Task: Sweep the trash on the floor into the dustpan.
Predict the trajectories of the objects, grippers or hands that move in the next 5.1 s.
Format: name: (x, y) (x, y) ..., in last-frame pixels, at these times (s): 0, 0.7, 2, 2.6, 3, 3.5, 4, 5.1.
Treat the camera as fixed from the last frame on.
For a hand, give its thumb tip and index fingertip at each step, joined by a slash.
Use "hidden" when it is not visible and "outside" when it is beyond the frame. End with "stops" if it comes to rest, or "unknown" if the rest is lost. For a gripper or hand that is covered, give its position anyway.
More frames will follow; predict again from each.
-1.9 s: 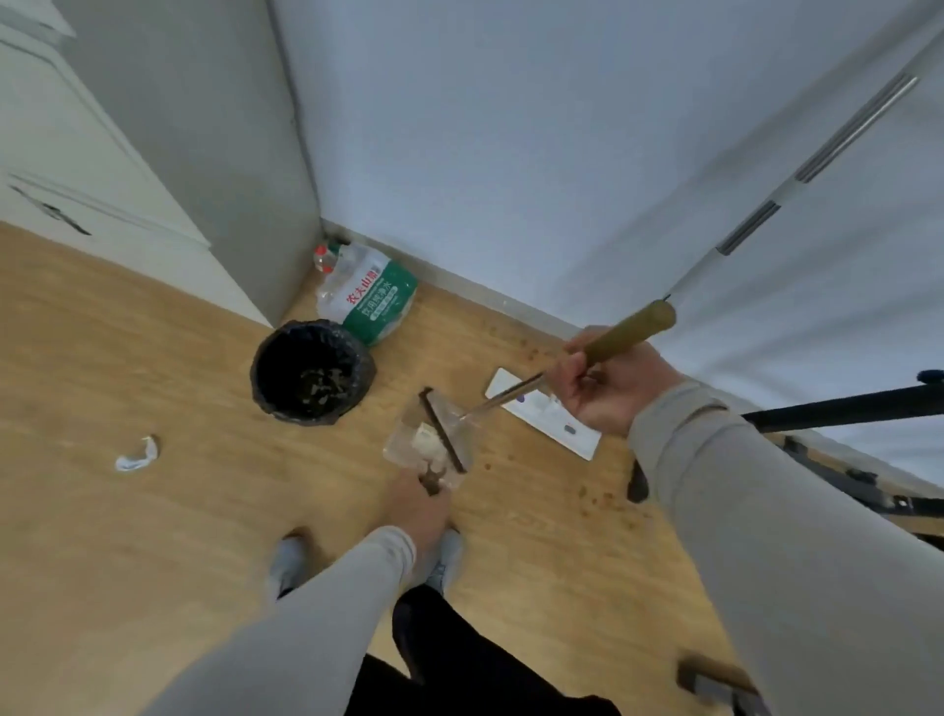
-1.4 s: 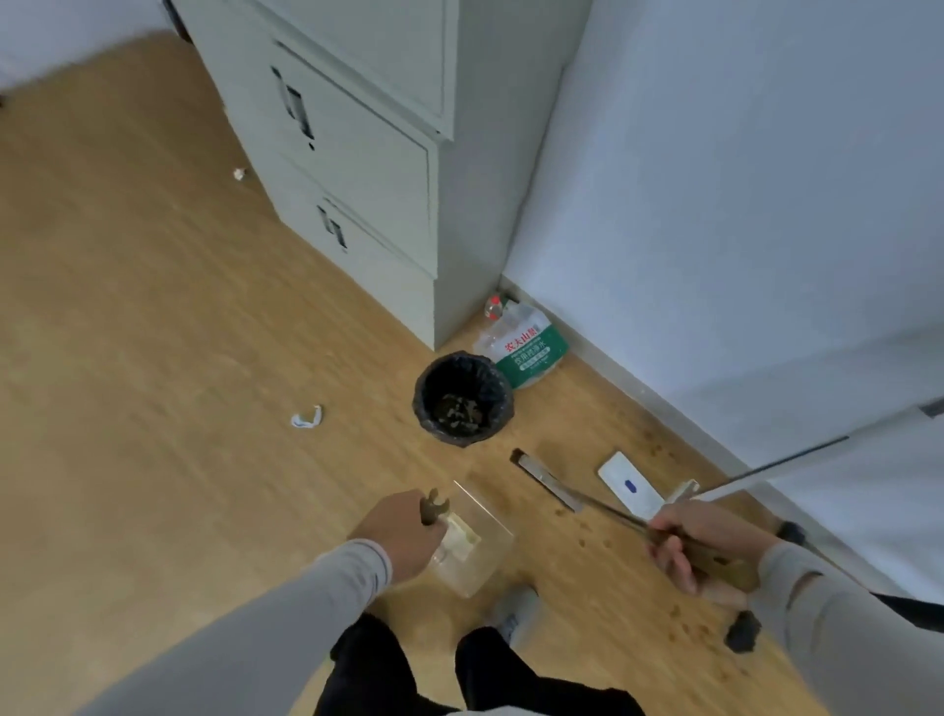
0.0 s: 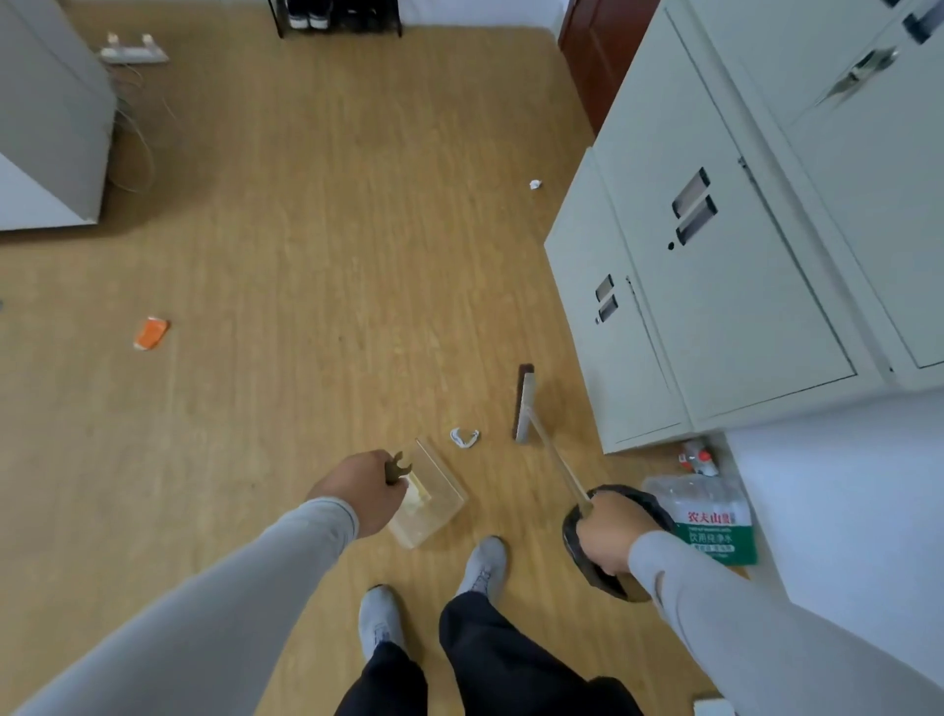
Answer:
broom with olive handle: (549, 447) (544, 444) (510, 450) (509, 263) (479, 123) (534, 31) (558, 2) (512, 15)
clear long-handled dustpan: (422, 493) (422, 476) (415, 462) (394, 271) (358, 121) (436, 16) (478, 1) outside
curved white tissue scrap: (465, 440) (465, 440) (407, 462) (390, 271) (349, 119) (428, 13) outside outside
left hand: (399, 476)/(394, 482) (398, 465)/(392, 474) (387, 457)/(383, 465) (346, 259)/(344, 261) (321, 104)/(322, 110) (408, 1)/(406, 8) outside outside/(474, 9)
right hand: (595, 525)/(589, 535) (605, 528)/(593, 513) (615, 505)/(594, 514) (568, 323)/(567, 320) (506, 180)/(497, 174) (549, 70)/(541, 65) (574, 30)/(562, 35) (543, 14)/(541, 30)

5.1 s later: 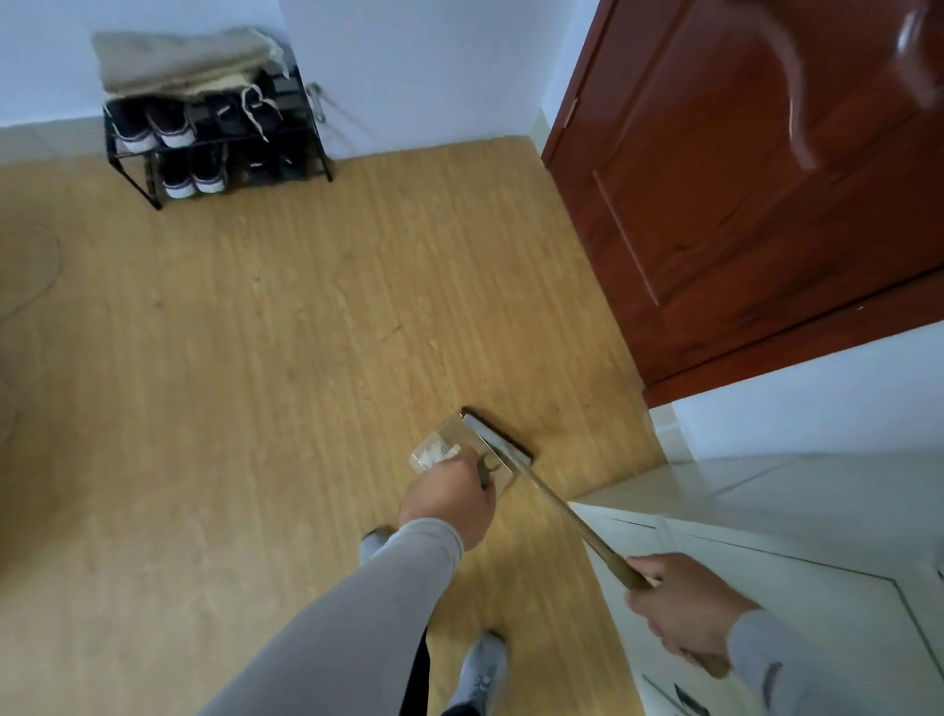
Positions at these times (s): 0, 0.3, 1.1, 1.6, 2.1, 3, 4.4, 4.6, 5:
broom with olive handle: (553, 497) (540, 451) (465, 248) (421, 145) (282, 176) (298, 164) (280, 125) (263, 177) (286, 126)
clear long-handled dustpan: (460, 456) (430, 457) (222, 291) (255, 177) (176, 187) (141, 194) (147, 160) stops
curved white tissue scrap: (434, 455) (377, 414) (205, 292) (243, 175) (154, 188) (124, 194) (134, 156) (134, 156) (140, 162)
left hand: (483, 472)/(477, 473) (428, 459)/(429, 457) (178, 294)/(172, 292) (196, 192)/(187, 196) (112, 197)/(104, 206) (98, 196)/(103, 205) (129, 155)/(134, 169) stops
right hand: (640, 592)/(621, 558) (641, 581)/(624, 557) (505, 285)/(495, 290) (425, 185)/(420, 176) (317, 203)/(326, 211) (371, 148)/(362, 172) (322, 135)/(328, 144) (303, 187)/(312, 203) (329, 134)/(336, 140)

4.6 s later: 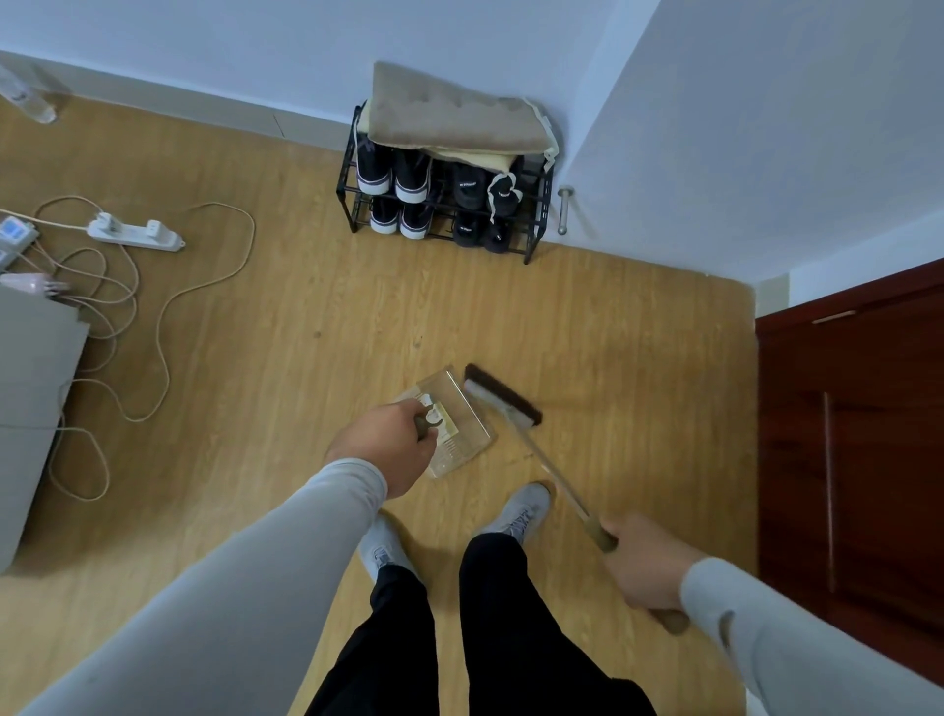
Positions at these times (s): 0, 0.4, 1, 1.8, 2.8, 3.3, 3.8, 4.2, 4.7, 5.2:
broom with olive handle: (549, 468) (610, 442) (573, 482) (455, 338) (439, 399) (470, 381) (460, 344) (422, 348) (474, 303) (409, 376)
clear long-handled dustpan: (443, 422) (447, 430) (416, 454) (327, 394) (318, 389) (329, 390) (326, 385) (304, 379) (295, 368) (280, 378)
curved white tissue scrap: (431, 412) (435, 424) (397, 451) (315, 398) (309, 394) (316, 397) (309, 391) (289, 386) (278, 376) (263, 380)
left hand: (429, 422)/(421, 423) (431, 427)/(425, 425) (377, 466)/(373, 449) (293, 396)/(289, 396) (288, 383)/(286, 383) (288, 387)/(284, 386) (270, 410)/(265, 411) (247, 402)/(244, 402) (246, 389)/(241, 391) (246, 392)/(242, 394)
right hand: (610, 559)/(597, 540) (682, 536)/(667, 499) (702, 619)/(676, 566) (497, 405)/(496, 383) (521, 462)/(499, 441) (529, 447)/(514, 427) (548, 405)/(532, 372) (496, 395)/(487, 385) (551, 343)/(529, 338) (528, 417)/(507, 377)

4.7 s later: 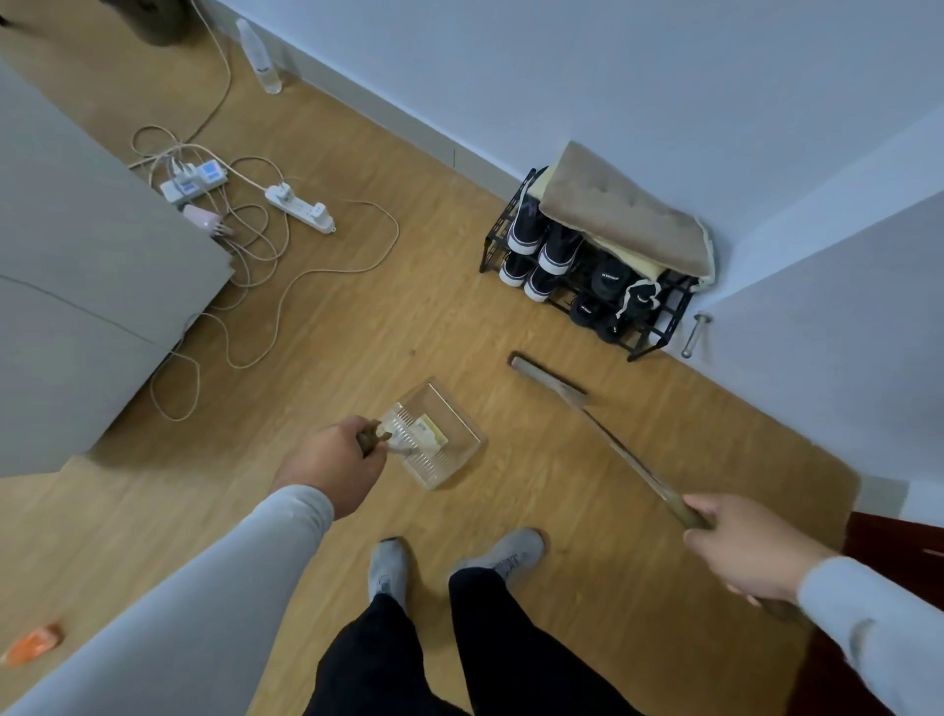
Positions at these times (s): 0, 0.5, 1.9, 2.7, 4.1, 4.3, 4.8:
broom with olive handle: (619, 447) (534, 494) (400, 387) (407, 345) (188, 448) (140, 482) outside
clear long-handled dustpan: (428, 434) (412, 438) (281, 384) (276, 373) (6, 632) outside outside
curved white tissue scrap: (411, 435) (398, 434) (271, 385) (264, 376) outside outside outside
left hand: (382, 439)/(375, 436) (382, 443)/(374, 438) (247, 381)/(246, 381) (246, 380)/(247, 378) outside outside outside
right hand: (692, 531)/(664, 508) (653, 609)/(632, 542) (490, 430)/(489, 393) (481, 389)/(488, 363) (305, 469)/(294, 478) (252, 496)/(253, 500) outside

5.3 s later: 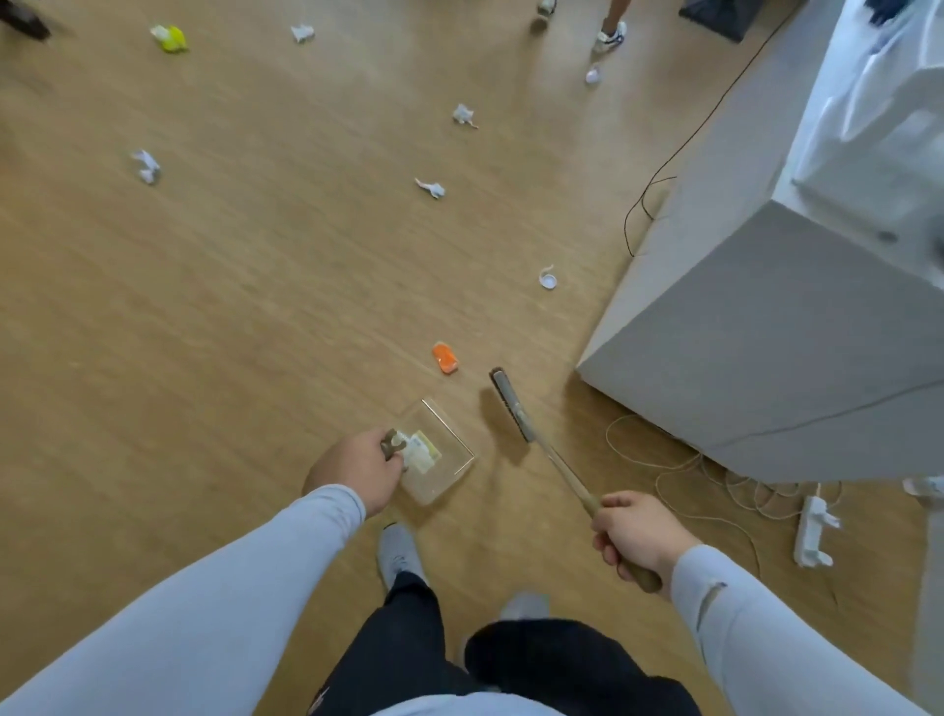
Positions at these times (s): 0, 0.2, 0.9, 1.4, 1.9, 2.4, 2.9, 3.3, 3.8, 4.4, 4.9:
broom with olive handle: (555, 459) (527, 396) (482, 339) (481, 351) (524, 323) (599, 223) (580, 164) (577, 141) (546, 179) (530, 167) (500, 73)
clear long-handled dustpan: (426, 452) (407, 423) (394, 375) (386, 375) (405, 372) (482, 264) (465, 184) (467, 174) (469, 166) (462, 164) (410, 115)
curved white tissue scrap: (415, 450) (397, 424) (382, 376) (375, 375) (389, 372) (465, 261) (453, 180) (457, 169) hidden hidden hidden
orange wrapper: (445, 357) (445, 357) (429, 330) (403, 380) (415, 380) (488, 274) (467, 192) (467, 180) (470, 173) (459, 170) (408, 122)
white cap with pull ring: (547, 279) (547, 279) (547, 279) (547, 279) (547, 279) (547, 279) (547, 279) (547, 279) (504, 160) (469, 174) (423, 122)
left hand: (399, 449)/(396, 444) (384, 422)/(381, 420) (378, 386)/(368, 386) (370, 381)/(362, 383) (375, 376)/(365, 382) (450, 258)/(438, 264) (446, 175)/(441, 181) (454, 163)/(446, 170) (460, 162)/(453, 168) (454, 158)/(446, 165) (389, 104)/(384, 115)
right hand: (601, 528)/(593, 514) (572, 450)/(562, 431) (538, 355)/(534, 367) (534, 369)/(524, 376) (602, 353)/(589, 350) (641, 275)/(633, 262) (610, 208)/(604, 195) (604, 176)/(598, 166) (604, 197)/(593, 202) (584, 180)/(579, 187) (537, 99)/(537, 104)

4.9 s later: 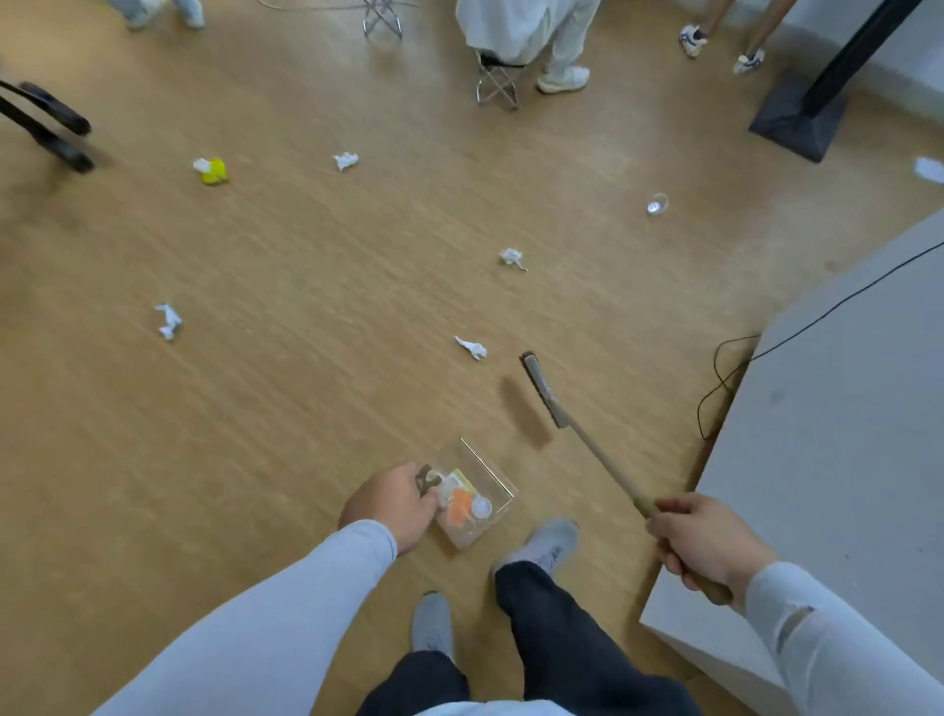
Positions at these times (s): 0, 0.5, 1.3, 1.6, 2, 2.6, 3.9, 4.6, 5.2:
broom with olive handle: (594, 449) (561, 313) (525, 284) (527, 276) (505, 283) (532, 191) (529, 147) (599, 109) (704, 99)
clear long-handled dustpan: (463, 493) (455, 360) (447, 308) (445, 309) (432, 302) (424, 235) (457, 165) (496, 120) (600, 75)
orange wrapper: (459, 506) (453, 372) (446, 317) (444, 320) (435, 312) (422, 244) (460, 173) (495, 127) (598, 83)
white cap with pull ring: (481, 508) (472, 369) (462, 315) (460, 316) (448, 310) (438, 242) (469, 172) (508, 127) (611, 84)
long twisted white tissue: (472, 348) (472, 348) (474, 273) (441, 304) (429, 296) (423, 225) (443, 161) (482, 111) (587, 65)
crumpled white tissue with tail: (512, 258) (512, 258) (512, 258) (512, 258) (512, 258) (512, 258) (457, 164) (494, 118) (597, 73)
left hand: (435, 485)/(426, 485) (434, 364)/(424, 364) (426, 307)/(415, 310) (423, 304)/(409, 309) (423, 304)/(415, 311) (410, 234)/(404, 241) (454, 164)/(444, 176) (483, 114)/(478, 121) (575, 74)/(571, 75)
right hand: (657, 535)/(651, 514) (617, 353)/(609, 350) (581, 301)/(566, 306) (607, 289)/(594, 286) (565, 299)/(555, 297) (576, 219)/(572, 222) (580, 150)/(574, 155) (632, 128)/(631, 134) (730, 124)/(724, 129)

